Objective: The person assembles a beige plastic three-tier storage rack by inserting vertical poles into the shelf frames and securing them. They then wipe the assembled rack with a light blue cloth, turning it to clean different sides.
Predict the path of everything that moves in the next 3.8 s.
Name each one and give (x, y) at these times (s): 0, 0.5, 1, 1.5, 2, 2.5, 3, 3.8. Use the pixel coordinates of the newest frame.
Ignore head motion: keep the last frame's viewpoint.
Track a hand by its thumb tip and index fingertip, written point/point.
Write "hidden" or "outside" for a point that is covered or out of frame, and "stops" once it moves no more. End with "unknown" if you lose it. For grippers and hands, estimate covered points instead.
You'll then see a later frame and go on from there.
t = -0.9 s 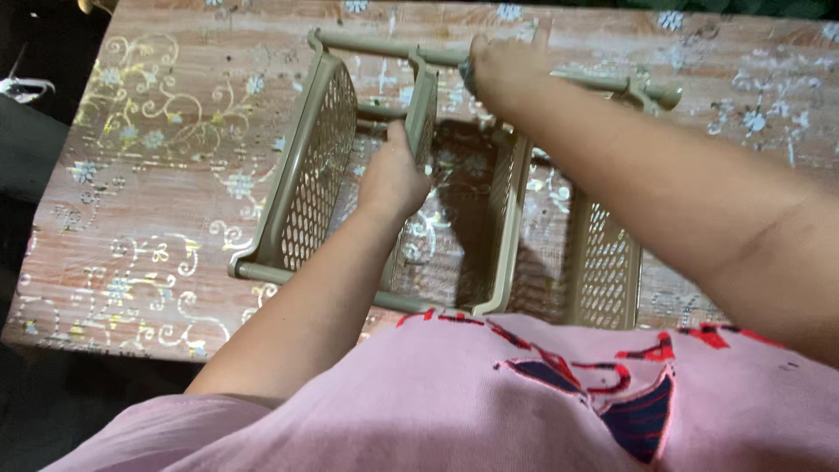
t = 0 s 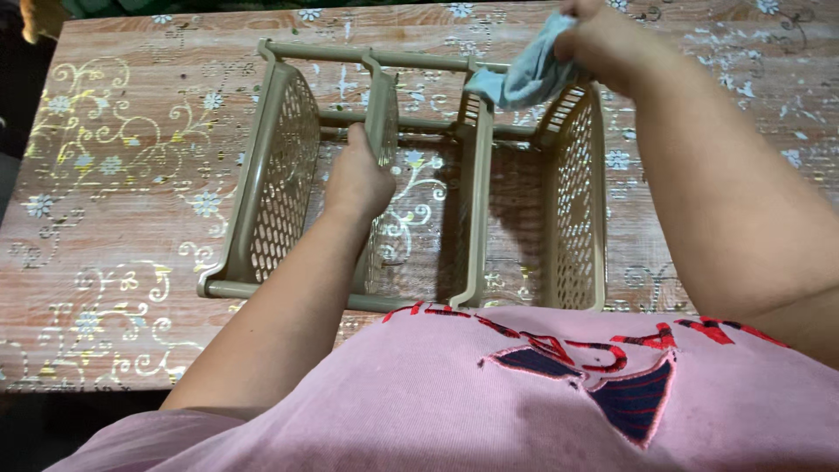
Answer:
light blue cloth: (531, 72) (518, 59) (502, 85) (531, 87) (566, 90) (567, 178) (491, 141) (452, 160)
left hand: (380, 172)/(362, 136) (381, 175)/(361, 138) (381, 172)/(360, 138) (380, 174)/(360, 136) (377, 174)/(356, 128) (379, 174)/(355, 125) (492, 148)/(466, 84) (414, 106)/(425, 90)
right hand: (555, 48)/(553, 23) (520, 70)/(527, 53) (511, 81)/(507, 64) (538, 78)/(513, 51) (589, 99)/(571, 64) (560, 190)/(585, 126) (510, 144)/(494, 104) (493, 161)/(497, 142)

